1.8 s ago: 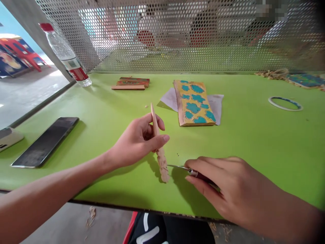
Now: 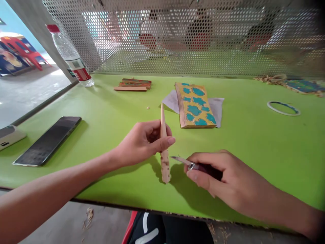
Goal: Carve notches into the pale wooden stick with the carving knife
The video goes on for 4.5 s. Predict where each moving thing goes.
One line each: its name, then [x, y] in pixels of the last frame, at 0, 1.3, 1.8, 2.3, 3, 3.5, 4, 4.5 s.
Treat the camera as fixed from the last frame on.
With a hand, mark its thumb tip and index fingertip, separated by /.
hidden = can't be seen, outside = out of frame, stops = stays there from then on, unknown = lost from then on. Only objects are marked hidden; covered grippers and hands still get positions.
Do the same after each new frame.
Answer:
pale carved wooden stick: [164, 138] [170, 155] [185, 151] [177, 149] stops
carving knife with dark red handle: [199, 167] [204, 157] [202, 162] [198, 163] [197, 165] [195, 166] [193, 166] [196, 161]
left hand: [178, 144]/[169, 142] [177, 156]/[172, 159] [171, 163]/[155, 168] [170, 161]/[151, 172] [171, 165]/[152, 174] [171, 166]/[152, 177] [169, 164]/[152, 178] [169, 163]/[153, 178]
right hand: [186, 168]/[195, 183] [198, 156]/[194, 158] [197, 162]/[191, 164] [195, 163]/[191, 166] [193, 163]/[192, 169] [193, 165]/[193, 174] [192, 166]/[192, 174] [191, 161]/[204, 174]

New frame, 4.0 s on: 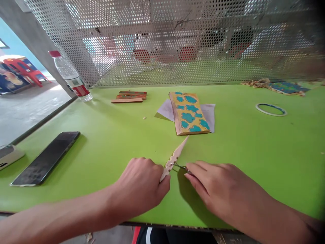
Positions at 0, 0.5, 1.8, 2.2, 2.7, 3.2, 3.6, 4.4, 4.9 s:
pale carved wooden stick: [174, 157] [174, 157] [182, 163] [193, 175] [181, 180] [180, 180] [178, 177] [178, 177] [183, 176]
carving knife with dark red handle: [191, 174] [194, 168] [195, 149] [196, 156] [197, 168] [194, 168] [192, 162] [193, 164] [197, 173]
left hand: [167, 173]/[152, 189] [167, 172]/[152, 189] [165, 173]/[152, 178] [173, 157]/[163, 163] [166, 153]/[159, 159] [166, 152]/[160, 160] [166, 155]/[162, 162] [166, 153]/[160, 160] [172, 157]/[165, 161]
right hand: [191, 174]/[191, 182] [189, 169]/[202, 181] [186, 155]/[195, 162] [186, 157]/[194, 169] [189, 170]/[201, 181] [194, 171]/[197, 182] [185, 166]/[198, 176] [186, 167]/[195, 178] [202, 181]/[198, 185]

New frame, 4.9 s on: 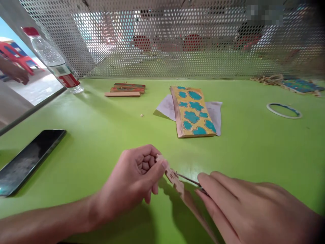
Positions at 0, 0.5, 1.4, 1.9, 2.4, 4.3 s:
pale carved wooden stick: [185, 195] [184, 194] [188, 197] [186, 199] [188, 200] [191, 189]
carving knife with dark red handle: [201, 187] [198, 171] [204, 185] [203, 179] [201, 173] hidden
left hand: [172, 169]/[163, 173] [175, 164]/[163, 170] [174, 165]/[163, 172] [174, 166]/[162, 173] [179, 168]/[164, 173] [178, 167]/[166, 170]
right hand: [208, 198]/[202, 201] [190, 182]/[210, 188] [200, 188]/[207, 204] unknown

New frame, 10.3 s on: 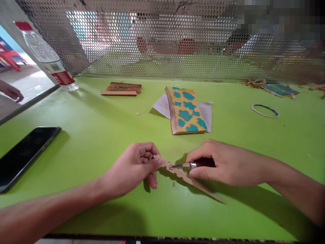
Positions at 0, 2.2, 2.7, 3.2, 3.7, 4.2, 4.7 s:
pale carved wooden stick: [188, 179] hidden [155, 125] [156, 127] stops
carving knife with dark red handle: hidden [187, 133] [181, 140] [185, 138] [183, 139] [180, 142] [181, 141]

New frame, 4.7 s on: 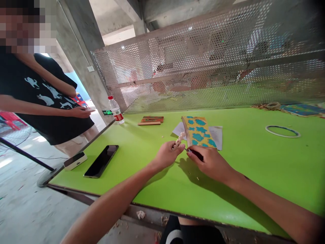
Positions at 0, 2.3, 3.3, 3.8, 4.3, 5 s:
pale carved wooden stick: [178, 143] hidden [184, 145] [182, 145] [181, 147] [182, 151]
carving knife with dark red handle: [194, 152] [189, 155] [201, 144] [197, 150] [195, 153] [194, 157]
right hand: [188, 152]/[187, 155] [188, 154]/[188, 156] [196, 145]/[197, 152] [192, 151]/[193, 154] [191, 154]/[192, 157] [191, 158]/[191, 164]

